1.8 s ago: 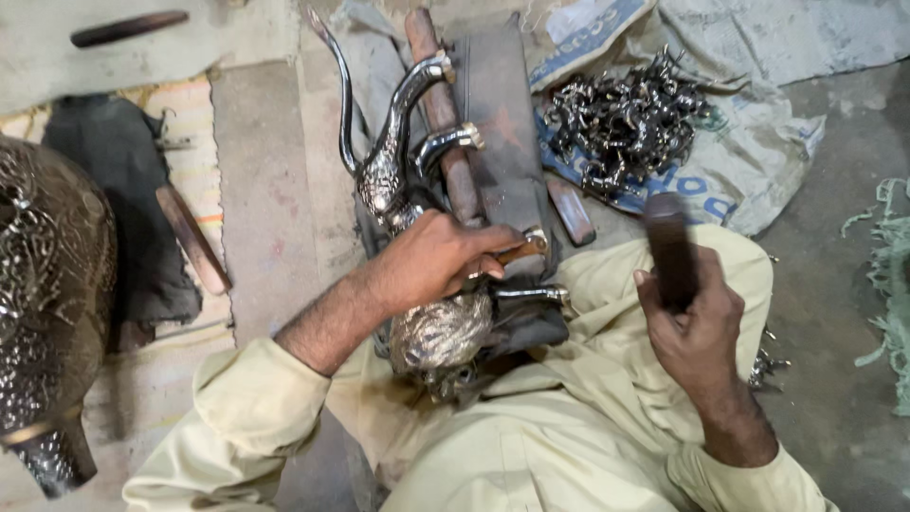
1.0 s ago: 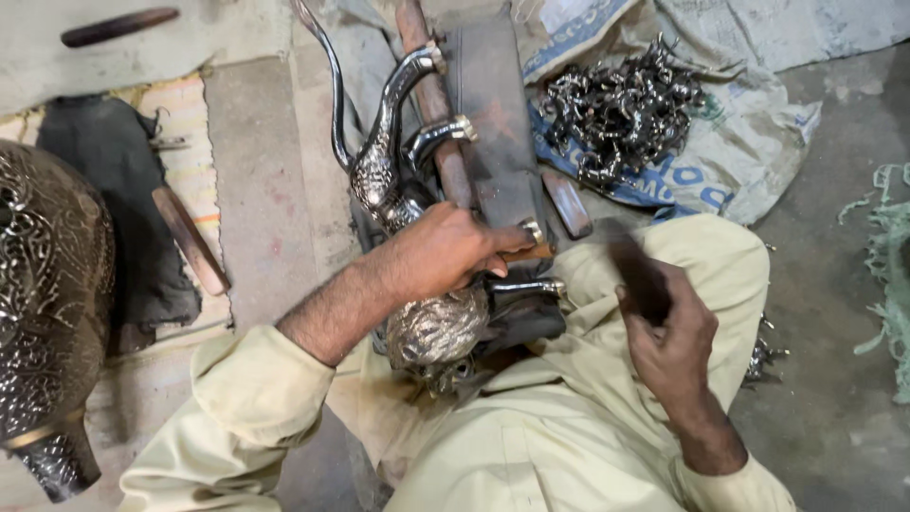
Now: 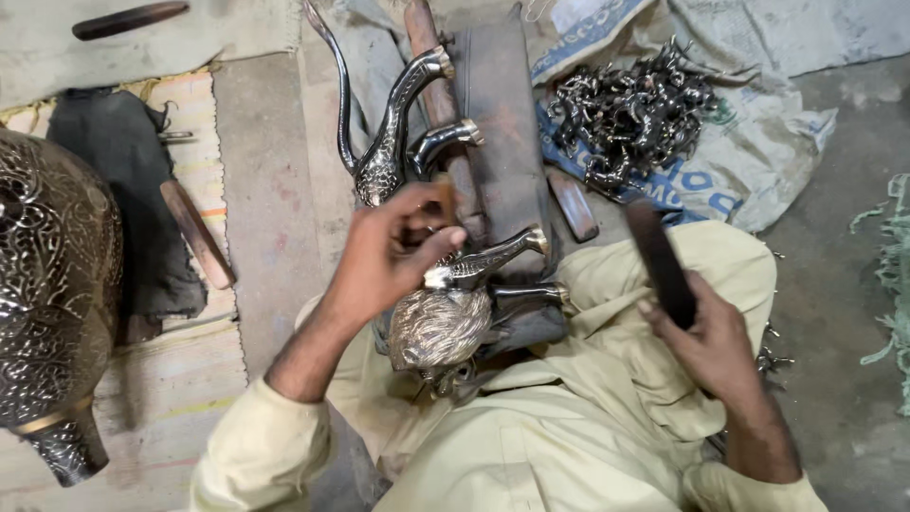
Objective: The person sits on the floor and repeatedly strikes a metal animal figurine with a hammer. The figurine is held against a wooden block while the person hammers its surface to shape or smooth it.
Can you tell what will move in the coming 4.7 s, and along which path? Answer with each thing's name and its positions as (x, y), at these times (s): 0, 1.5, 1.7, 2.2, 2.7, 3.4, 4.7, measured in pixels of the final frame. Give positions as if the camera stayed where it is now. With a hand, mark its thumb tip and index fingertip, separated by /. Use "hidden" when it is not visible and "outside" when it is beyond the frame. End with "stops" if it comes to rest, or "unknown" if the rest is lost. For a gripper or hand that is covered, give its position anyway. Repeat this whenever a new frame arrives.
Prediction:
long dark wooden striking stick: (668, 280) (668, 160) (661, 162) (668, 161) (675, 186) (674, 197) (705, 149)
small orange-brown chisel: (445, 208) (513, 222) (514, 219) (518, 220) (517, 222) (521, 220) (510, 223)
left hand: (455, 241)/(448, 209) (515, 233)/(515, 201) (513, 229)/(513, 198) (519, 231)/(521, 205) (502, 241)/(517, 212) (508, 247)/(523, 214) (511, 245)/(508, 215)
right hand: (644, 310)/(662, 285) (665, 172)/(665, 141) (666, 181)/(668, 141) (660, 180)/(668, 146) (671, 193)/(662, 170) (673, 211)/(664, 179) (660, 175)/(678, 151)

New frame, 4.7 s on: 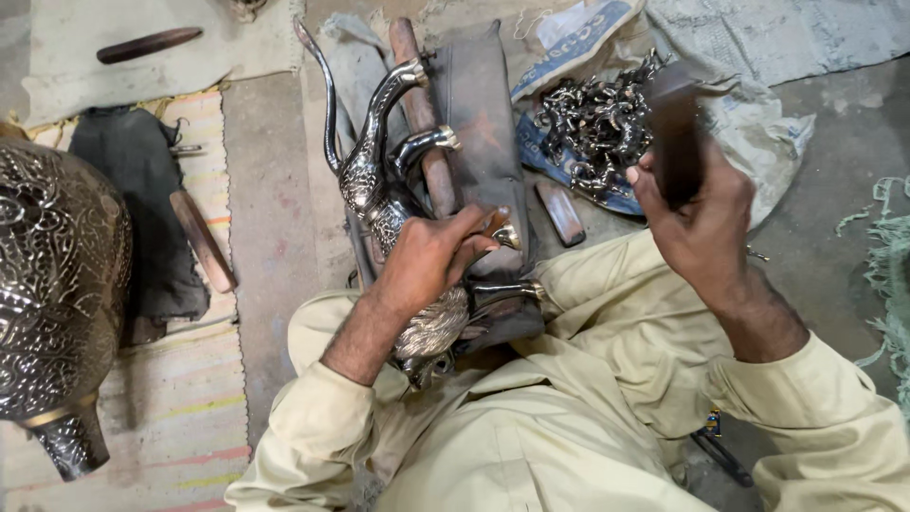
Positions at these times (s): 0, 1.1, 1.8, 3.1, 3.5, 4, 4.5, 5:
long dark wooden striking stick: (680, 154) (625, 206) (641, 212) (618, 215) (621, 227) (617, 213) (612, 216) (626, 223)
small orange-brown chisel: (491, 225) (496, 229) (496, 232) (492, 242) (490, 249) (488, 241) (488, 242) (489, 252)
left hand: (492, 246)/(488, 217) (490, 253)/(493, 223) (490, 252)/(498, 221) (475, 266)/(486, 234) (477, 271)/(487, 243) (475, 261)/(477, 237) (475, 263)/(476, 238) (445, 275)/(483, 238)
right hand: (637, 179)/(654, 155) (635, 214)/(623, 186) (643, 221)/(637, 197) (614, 230)/(610, 199) (622, 237)/(614, 213) (617, 221)/(606, 191) (616, 231)/(607, 199) (599, 228)/(614, 202)

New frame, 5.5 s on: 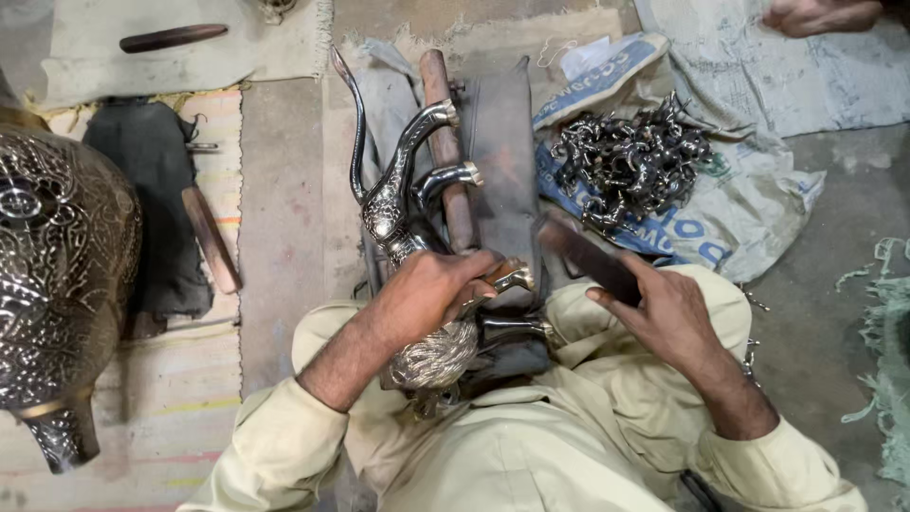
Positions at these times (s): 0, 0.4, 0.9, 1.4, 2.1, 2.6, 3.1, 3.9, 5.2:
long dark wooden striking stick: (609, 273) (600, 281) (660, 230) (649, 243) (617, 265) (621, 270) (613, 277) (581, 276) (579, 284)
left hand: (493, 281)/(500, 258) (496, 281)/(495, 255) (471, 287)/(494, 251) (468, 292)/(497, 253) (484, 283)/(506, 253) (472, 281)/(505, 253) (480, 285)/(509, 259) (475, 279)/(505, 250) (453, 285)/(510, 259)
right hand: (601, 298)/(621, 263) (592, 310)/(607, 261) (626, 252)/(650, 229) (626, 264)/(647, 242) (627, 280)/(625, 249) (628, 287)/(630, 262) (626, 298)/(629, 272) (577, 306)/(600, 257) (589, 314)/(594, 283)

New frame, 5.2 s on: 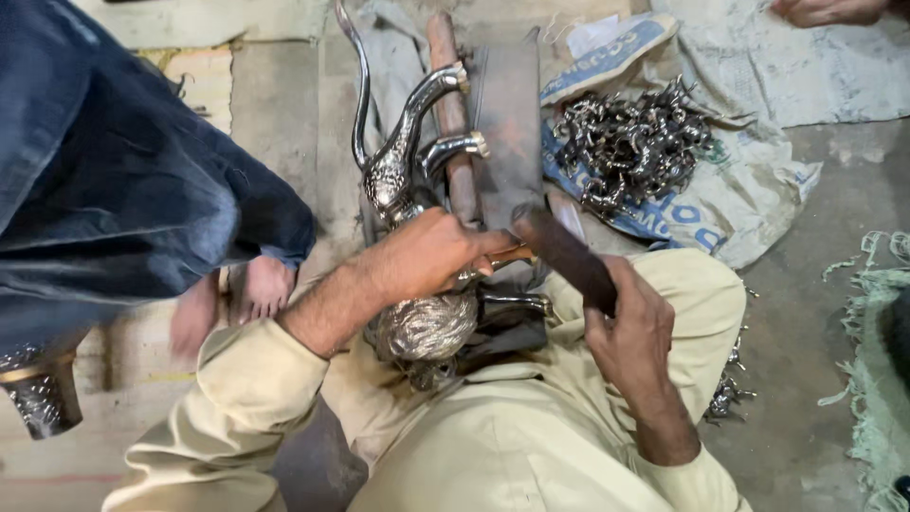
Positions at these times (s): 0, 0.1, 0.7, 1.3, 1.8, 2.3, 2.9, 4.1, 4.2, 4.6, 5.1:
long dark wooden striking stick: (580, 270) (613, 271) (578, 274) (632, 285) (640, 292) (597, 295) (623, 293) (565, 160) (530, 130) (565, 151) (547, 157)
small orange-brown chisel: (509, 255) (511, 259) (504, 260) (505, 267) (507, 270) (507, 268) (414, 232) (431, 252) (433, 248) (433, 247) (444, 243)
left hand: (454, 271)/(513, 244) (465, 270)/(515, 243) (474, 274)/(498, 247) (481, 282)/(511, 250) (479, 285)/(512, 255) (465, 284)/(511, 262) (437, 250)/(427, 218) (452, 260)/(431, 242) (450, 260)/(430, 233) (452, 260)/(432, 233) (455, 257)/(437, 224)
right hand: (590, 301)/(596, 270) (592, 285)/(616, 265) (584, 301)/(596, 255) (596, 294)/(619, 278) (599, 304)/(625, 280) (606, 325)/(615, 287) (595, 325)/(605, 300) (560, 178)/(545, 147) (543, 157)/(546, 125) (559, 170)/(546, 143) (552, 177)/(543, 143)

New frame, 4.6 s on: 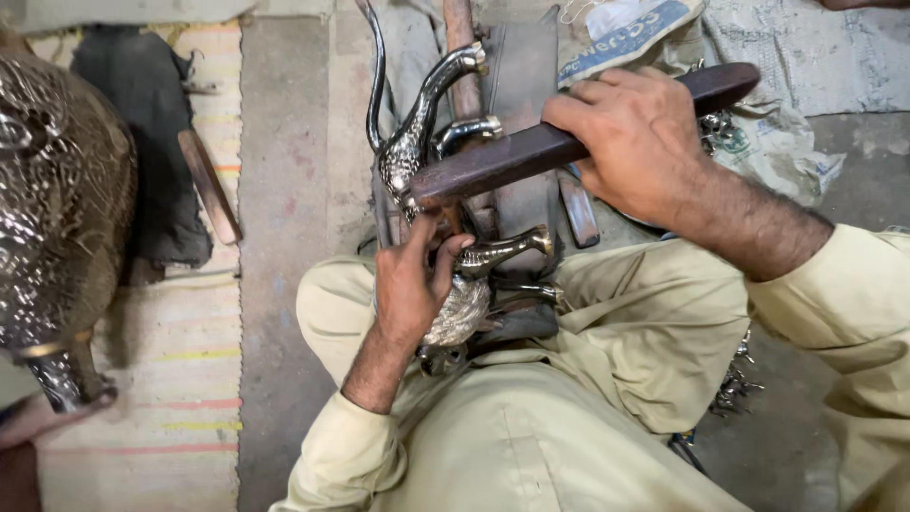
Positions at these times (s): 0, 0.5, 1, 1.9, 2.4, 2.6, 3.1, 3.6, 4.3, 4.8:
long dark wooden striking stick: (586, 134) (566, 139) (564, 126) (601, 133) (619, 161) (613, 159) (617, 164) (656, 284) (607, 279) (626, 177)
small orange-brown chisel: (442, 228) (455, 224) (463, 231) (469, 226) (470, 229) (470, 227) (475, 228) (364, 251) (405, 238) (418, 237)
left hand: (460, 241)/(441, 214) (464, 238)/(448, 204) (468, 246)/(456, 213) (463, 244)/(463, 211) (458, 247)/(464, 211) (457, 246)/(464, 206) (449, 253)/(470, 209) (388, 265)/(374, 236) (430, 250)/(406, 222) (441, 243)/(415, 226)
right hand: (578, 153)/(567, 124) (569, 160)/(562, 124) (567, 159)/(578, 129) (605, 165)/(623, 144) (623, 170)/(612, 148) (620, 172)/(607, 144) (627, 184)/(627, 150) (623, 285)/(629, 279) (583, 282)/(595, 271) (604, 210)/(608, 182)

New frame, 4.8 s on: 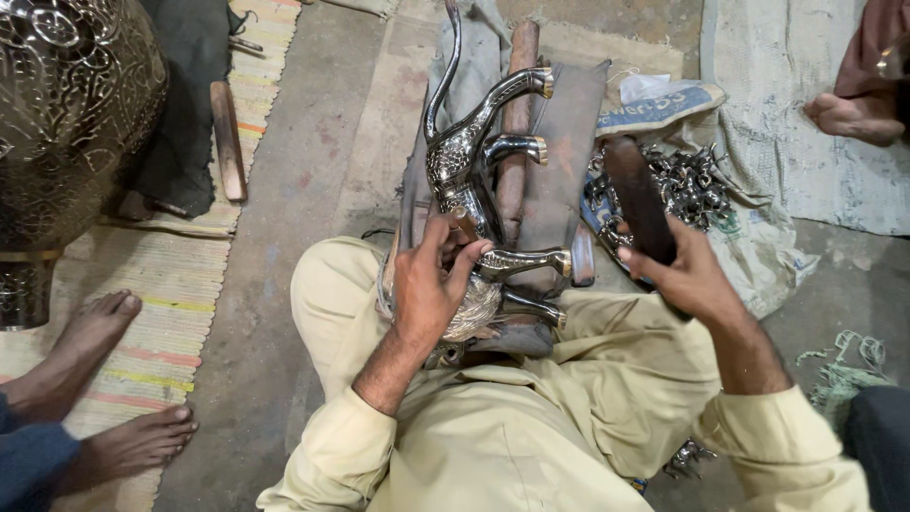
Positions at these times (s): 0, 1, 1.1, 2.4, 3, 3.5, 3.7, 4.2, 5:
long dark wooden striking stick: (650, 230) (598, 143) (652, 146) (604, 145) (597, 125) (625, 159) (616, 160) (626, 154) (669, 177)
small orange-brown chisel: (464, 232) (464, 232) (467, 232) (468, 233) (468, 232) (485, 231) stops
left hand: (484, 243)/(463, 221) (481, 241)/(462, 216) (485, 240)/(462, 227) (485, 242)/(467, 220) (487, 244)/(465, 221) (494, 243)/(485, 218) (490, 247)/(488, 218) (498, 244)/(491, 215) (495, 242)/(485, 220)
right hand: (624, 255)/(631, 232) (619, 167)/(600, 141) (626, 156)/(610, 135) (607, 167)/(592, 128) (618, 147)/(606, 111) (629, 171)/(616, 138) (628, 173)/(625, 138) (638, 181)/(627, 144) (654, 194)/(640, 155)

